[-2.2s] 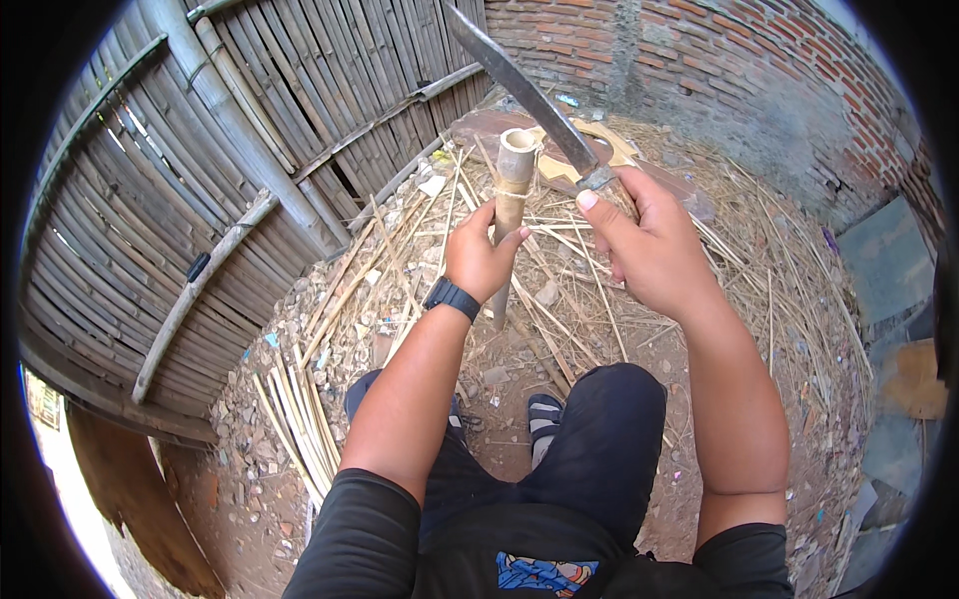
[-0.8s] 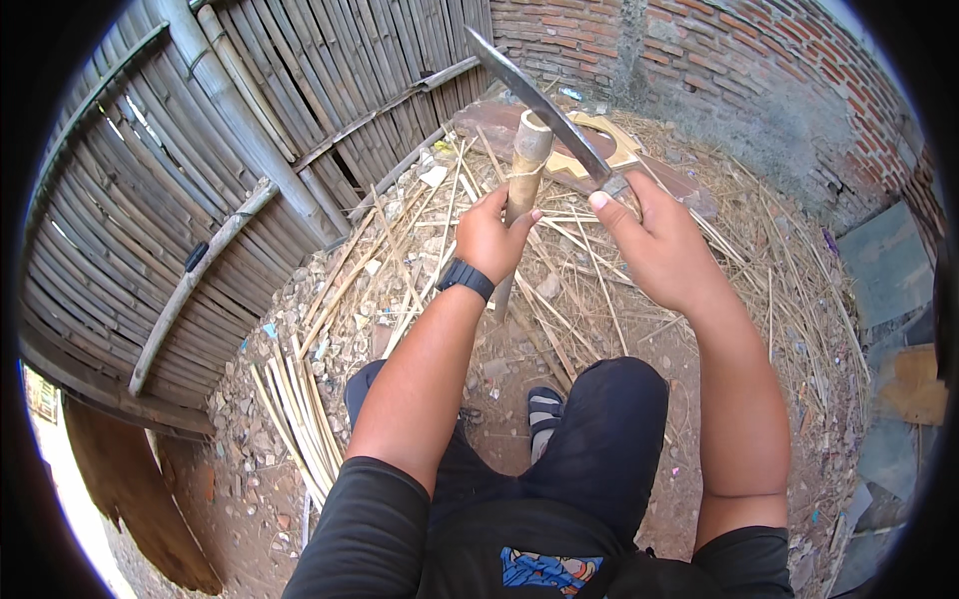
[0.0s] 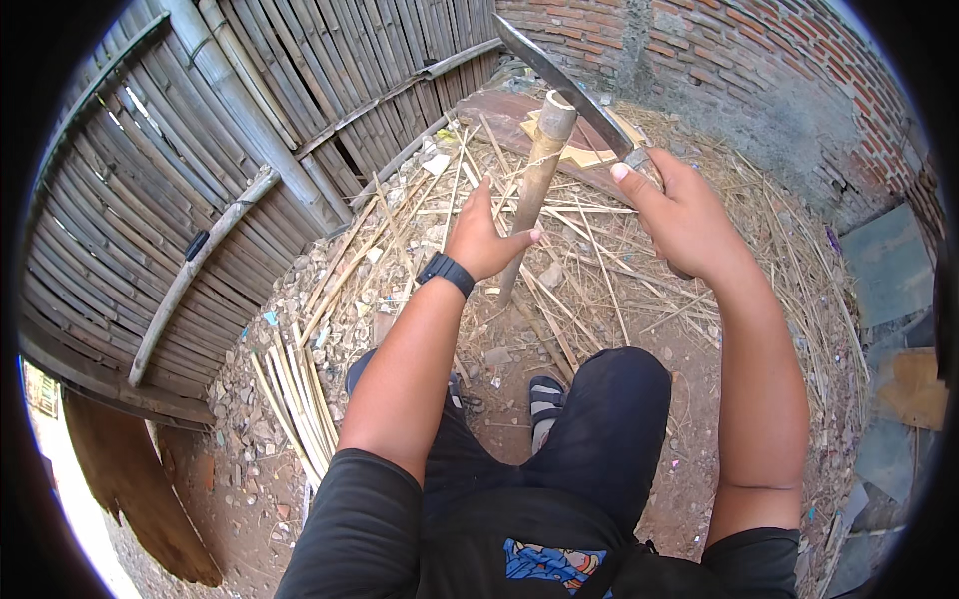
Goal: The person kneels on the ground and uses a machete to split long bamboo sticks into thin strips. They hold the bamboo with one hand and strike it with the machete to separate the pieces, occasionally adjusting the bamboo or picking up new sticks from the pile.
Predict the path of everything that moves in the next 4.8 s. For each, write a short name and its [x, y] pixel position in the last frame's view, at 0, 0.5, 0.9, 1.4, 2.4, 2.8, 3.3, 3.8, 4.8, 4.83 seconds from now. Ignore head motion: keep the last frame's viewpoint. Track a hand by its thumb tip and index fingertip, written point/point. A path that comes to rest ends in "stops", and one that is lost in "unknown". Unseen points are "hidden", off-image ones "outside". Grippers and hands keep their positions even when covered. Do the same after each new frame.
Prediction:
machete: [581, 102] [577, 88] [576, 99] [567, 96] [554, 70] [516, 108] [553, 72] [538, 111] [499, 99] [499, 99]
round bamboo pole: [530, 201] [528, 189] [524, 204] [522, 194] [513, 179] [496, 200] [513, 177] [495, 207] [484, 211] [485, 210]
left hand: [526, 228]/[479, 177] [543, 197]/[521, 181] [504, 252]/[456, 200] [539, 203]/[512, 193] [526, 194]/[503, 187] [488, 255]/[442, 207] [527, 187]/[505, 179] [474, 259]/[430, 220] [465, 264]/[419, 219] [464, 264]/[420, 220]
right hand: [619, 173]/[633, 173] [616, 155]/[633, 173] [611, 165]/[629, 158] [612, 160]/[633, 173] [610, 132]/[630, 142] [566, 164]/[593, 165] [612, 133]/[630, 134] [578, 158]/[606, 157] [547, 156]/[577, 152] [548, 155]/[578, 151]

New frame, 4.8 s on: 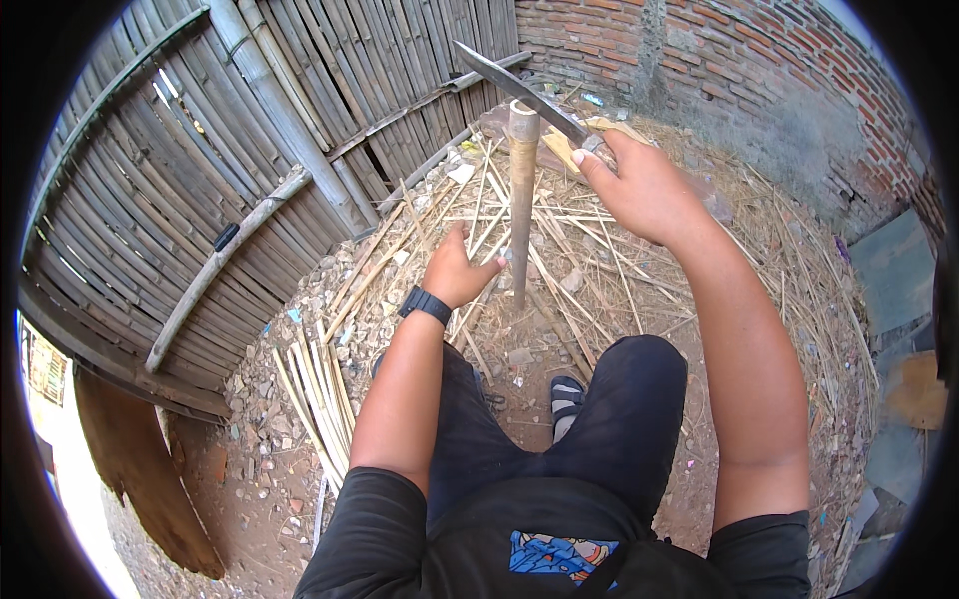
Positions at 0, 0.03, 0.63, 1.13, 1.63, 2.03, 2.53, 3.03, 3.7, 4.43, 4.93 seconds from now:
machete: [542, 108] [542, 108] [576, 71] [601, 244] [609, 179] [708, 135] [885, 173] [786, 293] [716, 224] [591, 224] [621, 221]
round bamboo pole: [521, 210] [522, 209] [538, 184] [500, 429] [500, 429] [503, 426] [440, 327] [440, 301] [431, 277] [316, 241] [401, 219]
left hand: [500, 260]/[457, 218] [499, 260]/[458, 219] [556, 194]/[530, 183] [375, 278]/[370, 274] [408, 468]/[420, 432] [482, 482]/[503, 458] [448, 372]/[441, 328] [408, 278]/[391, 252] [310, 206]/[316, 225] [290, 175]/[279, 185] [288, 259]/[272, 289]
right hand: [584, 157]/[607, 156] [584, 156]/[607, 155] [624, 124]/[640, 134] [608, 258]/[621, 276] [622, 191]/[619, 216] [724, 158]/[712, 184] [887, 211]/[876, 230] [790, 337]/[794, 354] [713, 282]/[715, 287] [600, 267]/[605, 273] [624, 265]/[630, 274]

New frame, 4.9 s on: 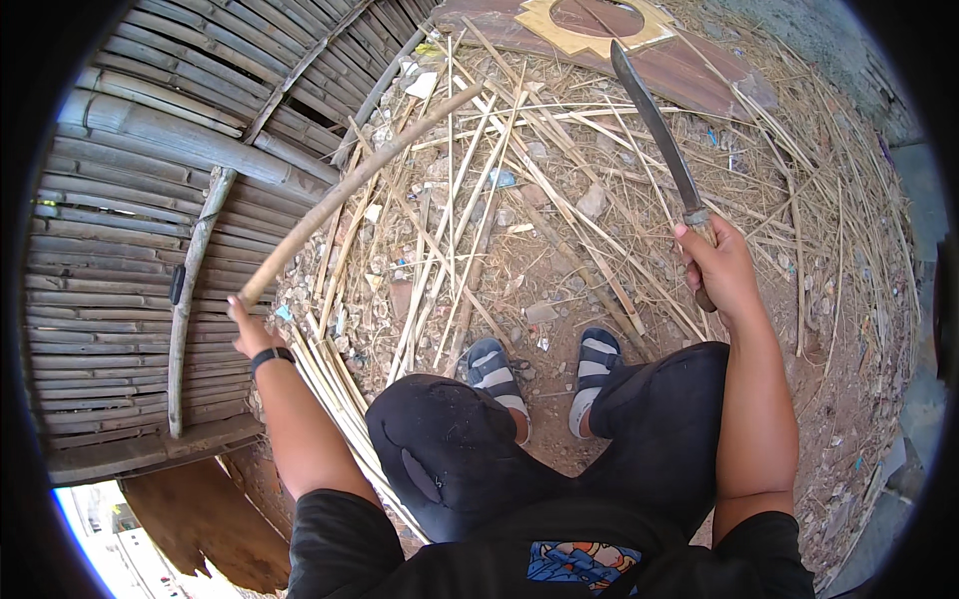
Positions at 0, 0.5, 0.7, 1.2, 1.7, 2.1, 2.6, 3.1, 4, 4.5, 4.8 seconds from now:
machete: [668, 150] [661, 176] [619, 250] [603, 268] [671, 226] [815, 202] hidden hidden [414, 277] [431, 281] [515, 142]
round bamboo pole: [348, 186] [572, 391] stops
long flat bamboo strip: [581, 232] [581, 232] [581, 232] [586, 228] [632, 212] [750, 248] [876, 362] [587, 206] [387, 346] [388, 340] [397, 361]
left hand: [232, 298]/[237, 325] [358, 399]/[366, 399] [362, 423]/[370, 424] [363, 493]/[369, 494] [329, 425]/[332, 420] [394, 308]/[387, 283] [655, 231]/[669, 129] [387, 309]/[366, 300] [387, 500]/[399, 506] [384, 521]/[392, 526] [383, 526]/[388, 531]
right hand: [678, 227]/[686, 236] [678, 247]/[688, 238] [638, 300]/[647, 284] [626, 312]/[635, 298] [693, 292]/[697, 274] [820, 318]/[821, 294] unknown

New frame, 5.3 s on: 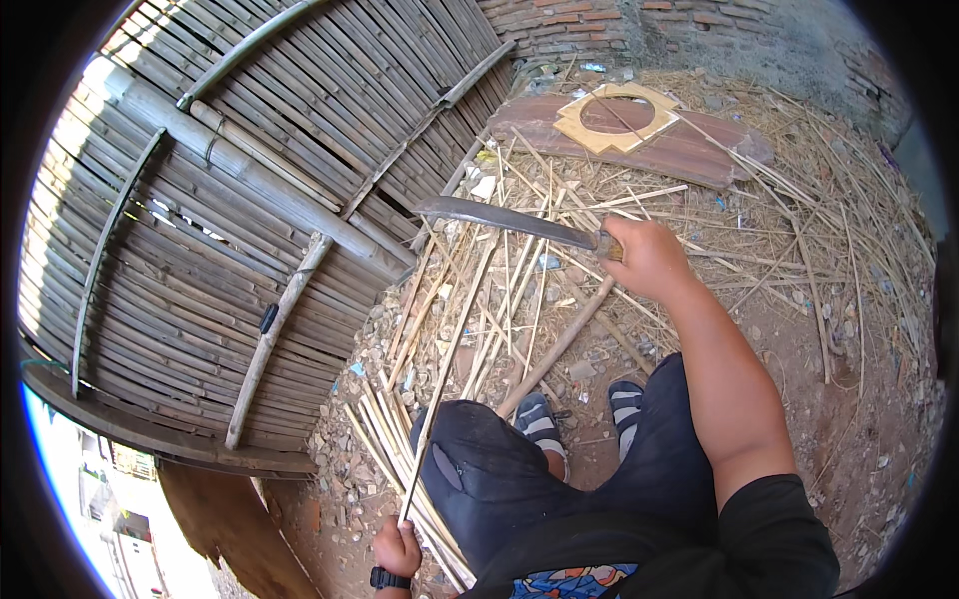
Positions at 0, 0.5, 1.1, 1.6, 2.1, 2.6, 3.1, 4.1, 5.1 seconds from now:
machete: [532, 226] [556, 196] [548, 196] [513, 252] [527, 221] [592, 158] [600, 142] [565, 174] [511, 251]
long flat bamboo strip: [439, 389] [457, 387] [442, 390] [431, 394] [436, 393] [451, 388] [487, 403] [501, 414] [448, 393]
left hand: [405, 520]/[404, 530] [408, 519]/[405, 520] [399, 521]/[395, 520] [397, 522]/[388, 517] [393, 517]/[383, 514] [399, 516]/[391, 515] [407, 515]/[398, 515] [422, 533]/[414, 546] [407, 508]/[402, 522]
right hand: [605, 259]/[614, 240] [601, 273]/[604, 271] [589, 275]/[589, 272] [596, 276]/[600, 251] [607, 261]/[614, 241] [601, 237]/[614, 237] [595, 239]/[613, 225] [601, 240]/[615, 219] [588, 272]/[592, 253]

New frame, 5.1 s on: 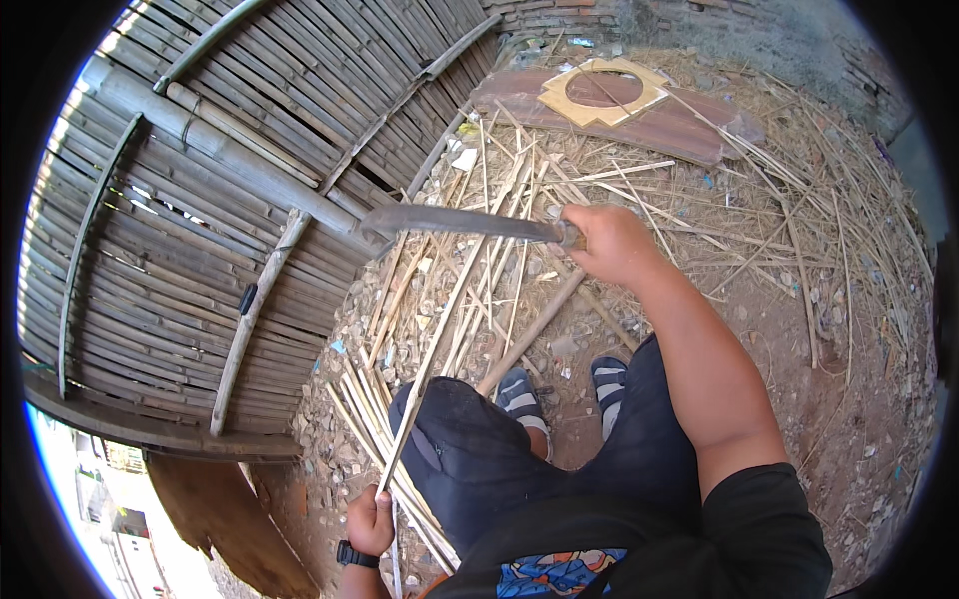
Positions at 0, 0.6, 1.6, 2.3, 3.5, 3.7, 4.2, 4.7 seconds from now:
machete: [487, 225] [509, 190] [443, 367] [464, 242] [504, 171] [545, 140] [664, 140] [655, 150]
long flat bamboo strip: [424, 371] [442, 358] [429, 348] [437, 348] [476, 296] [508, 269] [495, 266] [393, 252]
left hand: [385, 491]/[382, 506] [407, 475]/[414, 499] [412, 472]/[428, 503] [416, 474]/[433, 503] [416, 402]/[417, 423] [425, 348]/[433, 372] [272, 458]/[283, 434] [154, 425]/[180, 330]
right hand: [567, 247]/[571, 227] [575, 238]/[581, 224] [526, 330]/[520, 315] [543, 275]/[542, 263] [527, 273]/[527, 267] [539, 239]/[535, 235] [623, 175]/[622, 181] [619, 166]/[615, 175]

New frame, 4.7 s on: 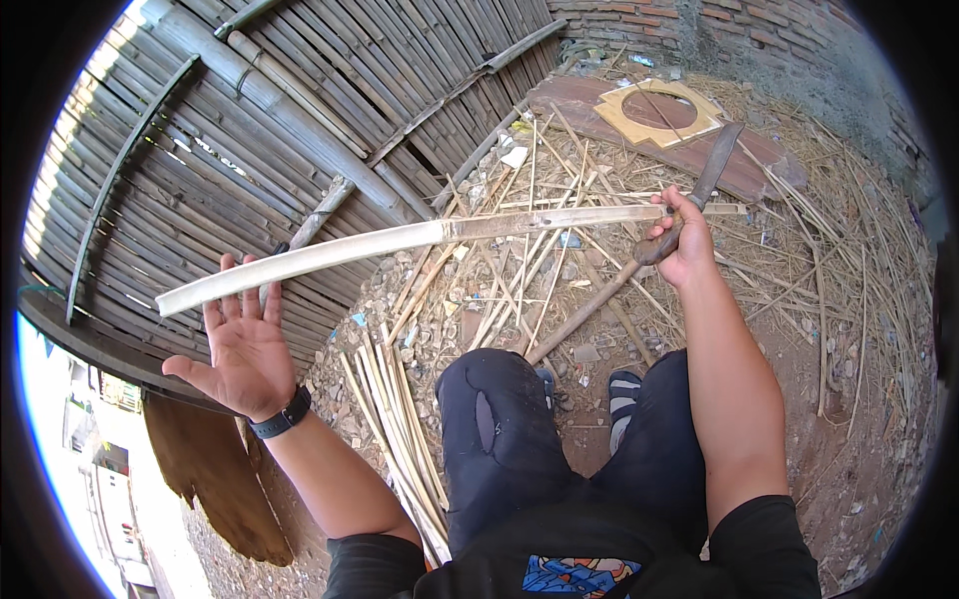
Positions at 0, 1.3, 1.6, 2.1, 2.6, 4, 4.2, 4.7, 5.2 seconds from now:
machete: [709, 177] [458, 241] [469, 287] [484, 274] [499, 270] [402, 306] [470, 290] [481, 297] [519, 298]
long flat bamboo strip: [457, 229] [400, 280] [394, 286] [405, 284] [403, 280] [386, 314] stops
left hand: [168, 366]/[213, 273] [148, 304]/[198, 289] [160, 312]/[196, 309] [171, 294]/[193, 314] [156, 280]/[194, 282] [145, 326]/[182, 318] [147, 334]/[182, 309] [154, 326]/[179, 309] [154, 325]/[174, 308]
right hand: [673, 186]/[668, 194] [485, 314]/[505, 302] [498, 352]/[507, 334] [508, 342]/[515, 331] [516, 337]/[524, 328] [454, 350]/[460, 335] [482, 343]/[494, 339] [493, 355]/[502, 340] [519, 348]/[524, 346]

